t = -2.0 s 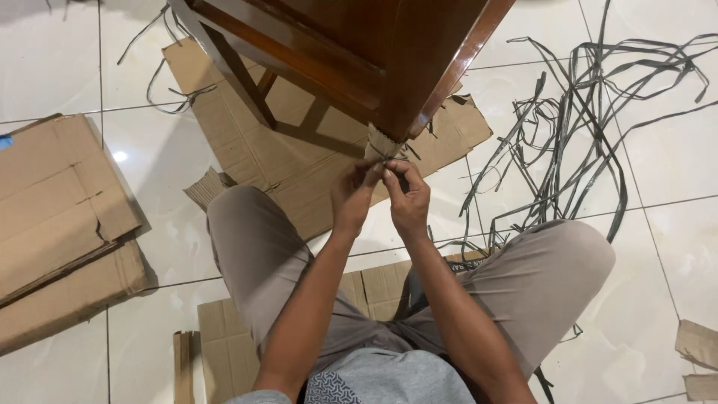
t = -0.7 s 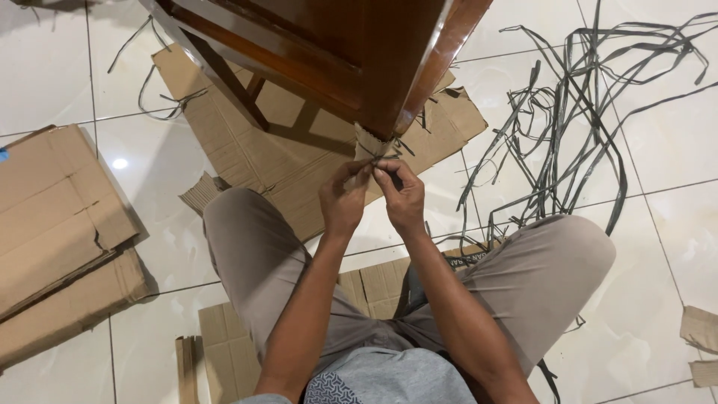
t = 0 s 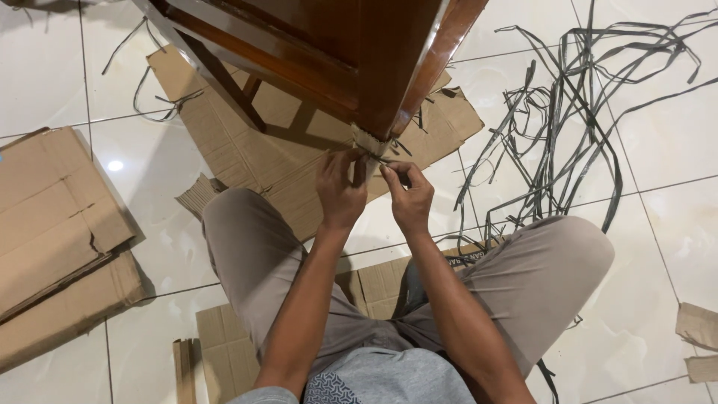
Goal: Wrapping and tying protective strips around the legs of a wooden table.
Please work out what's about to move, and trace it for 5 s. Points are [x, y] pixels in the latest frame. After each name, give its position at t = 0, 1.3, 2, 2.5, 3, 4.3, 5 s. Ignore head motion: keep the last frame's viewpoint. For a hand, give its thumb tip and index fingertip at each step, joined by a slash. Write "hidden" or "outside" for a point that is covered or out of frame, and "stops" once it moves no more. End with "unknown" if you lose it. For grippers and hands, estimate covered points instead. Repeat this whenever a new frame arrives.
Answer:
thin black plastic tie strip: [477, 165] [477, 165] [477, 165] [482, 155] [448, 166] [430, 221] [387, 166]
left hand: [364, 156]/[363, 154] [400, 202]/[395, 204] [415, 226]/[415, 223] [403, 234]/[403, 231] [398, 220]/[398, 218] [389, 230]/[381, 219] [354, 160]/[361, 135]
right hand: [384, 168]/[387, 168] [397, 220]/[399, 221] [430, 218]/[434, 213] [451, 208]/[456, 200] [407, 215]/[408, 206] [465, 174]/[456, 166] [387, 158]/[385, 165]

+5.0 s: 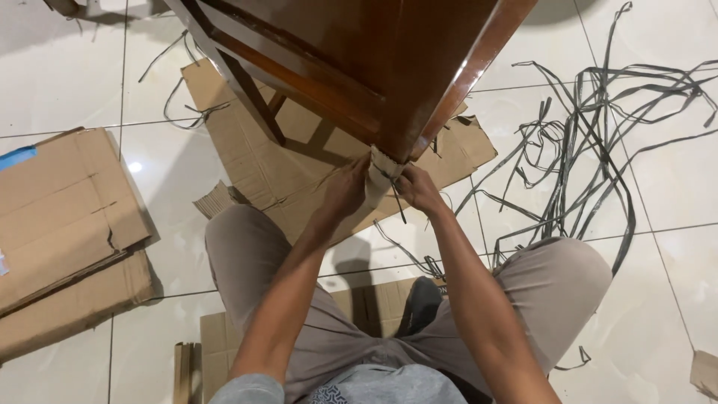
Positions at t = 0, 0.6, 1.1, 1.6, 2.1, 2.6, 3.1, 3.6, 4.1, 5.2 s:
thin black plastic tie strip: [396, 185] [383, 185] [378, 195] [379, 200] [382, 199] [380, 201] [378, 209] [376, 199] [373, 194] [386, 182]
left hand: [363, 176]/[372, 153] [357, 175]/[357, 173] [377, 192]/[375, 192] [382, 195]/[377, 200] [385, 203]/[384, 204] [384, 208]/[383, 209] [379, 204]/[379, 199] [373, 204]/[373, 205] [366, 193]/[365, 202] [372, 155]/[371, 148]
right hand: [396, 177]/[393, 183] [403, 169]/[401, 171] [395, 188]/[394, 191] [386, 189]/[390, 193] [385, 188]/[388, 192] [380, 192]/[385, 195] [381, 190]/[385, 195] [380, 200]/[381, 198] [379, 200]/[380, 196] [408, 182]/[411, 182]

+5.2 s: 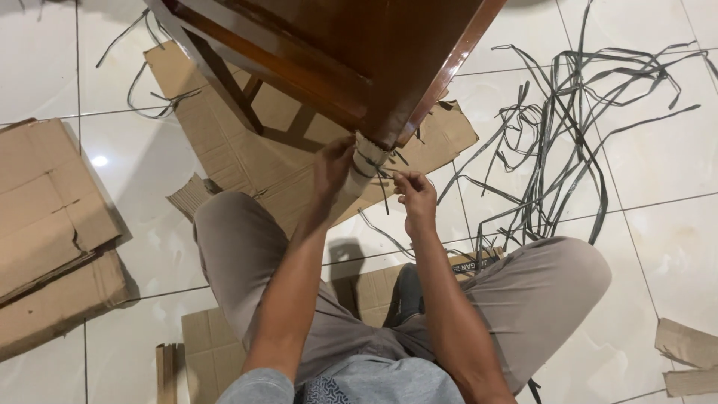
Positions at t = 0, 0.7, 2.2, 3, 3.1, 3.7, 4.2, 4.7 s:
thin black plastic tie strip: [374, 176] [364, 174] [365, 175] [360, 171] [359, 170] [363, 169] stops
left hand: [359, 150]/[357, 142] [362, 143]/[358, 144] [354, 168]/[356, 175] [352, 154]/[349, 155] [349, 150]/[344, 147] [352, 176]/[352, 176] [352, 170]/[352, 177] [360, 180]/[357, 182]
right hand: [396, 176]/[399, 175] [384, 155]/[385, 150] [397, 161]/[389, 158] [388, 169]/[389, 165] [390, 171]/[391, 168] [392, 181]/[390, 184] [385, 198]/[377, 203] [384, 190]/[381, 197]

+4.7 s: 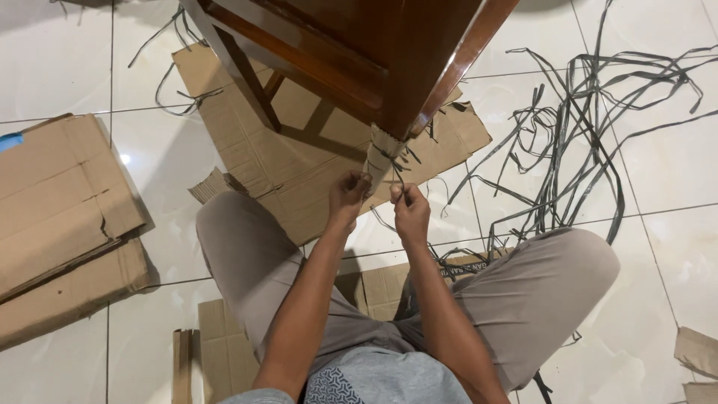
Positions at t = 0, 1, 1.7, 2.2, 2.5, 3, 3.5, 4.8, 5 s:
right hand: [394, 187]/[391, 193] [447, 182]/[440, 187] [373, 178]/[375, 179] [375, 176]/[376, 184] [377, 177]/[375, 178] [378, 178]/[378, 175] [378, 179]/[373, 176] [395, 172]/[402, 173] [397, 171]/[402, 172]

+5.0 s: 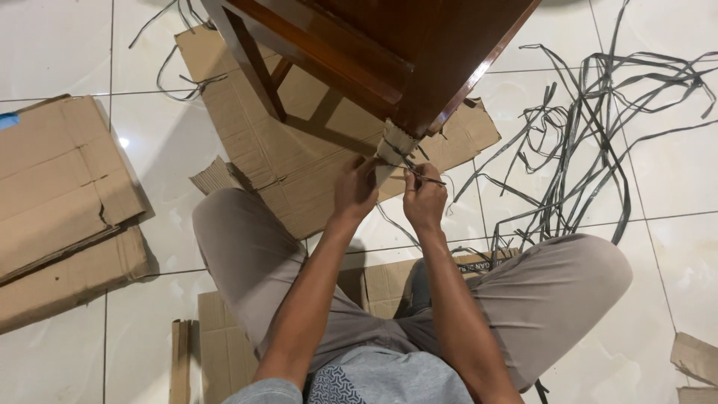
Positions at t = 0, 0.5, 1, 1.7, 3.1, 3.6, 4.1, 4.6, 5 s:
left hand: [374, 177]/[382, 165] [373, 177]/[381, 163] [392, 186]/[392, 178] [389, 191]/[390, 183] [383, 172]/[387, 175] [384, 172]/[387, 175] [389, 173]/[390, 176] [384, 175]/[386, 182] [387, 174]/[385, 183]
right hand: [408, 172]/[412, 173] [407, 170]/[412, 173] [390, 186]/[389, 189] [396, 173]/[397, 177] [396, 175]/[392, 173] [391, 176]/[389, 172] [395, 174]/[393, 173] [390, 180]/[387, 178] [392, 179]/[389, 180]

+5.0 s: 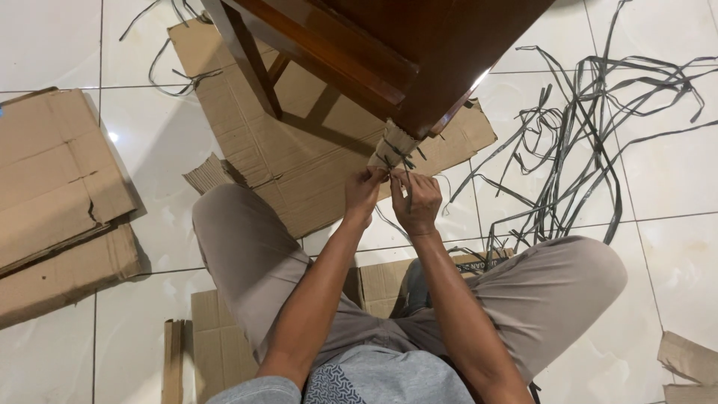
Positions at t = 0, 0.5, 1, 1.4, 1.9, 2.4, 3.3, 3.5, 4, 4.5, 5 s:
left hand: [389, 169]/[386, 179] [386, 169]/[386, 175] [386, 177]/[386, 167] [388, 174]/[387, 168] [389, 172]/[387, 166] [388, 170]/[385, 165] [401, 173]/[398, 175] [398, 173]/[396, 174] [394, 171]/[391, 171] [397, 220]/[395, 224] [417, 228]/[414, 231]
right hand: [393, 175]/[391, 176] [393, 172]/[389, 170] [393, 172]/[390, 170] [393, 172]/[391, 167] [395, 171]/[399, 171] [407, 172]/[409, 175] [401, 182]/[403, 187] [398, 184]/[398, 188] [390, 191]/[391, 198] [394, 234]/[396, 238] [421, 240]/[421, 243]

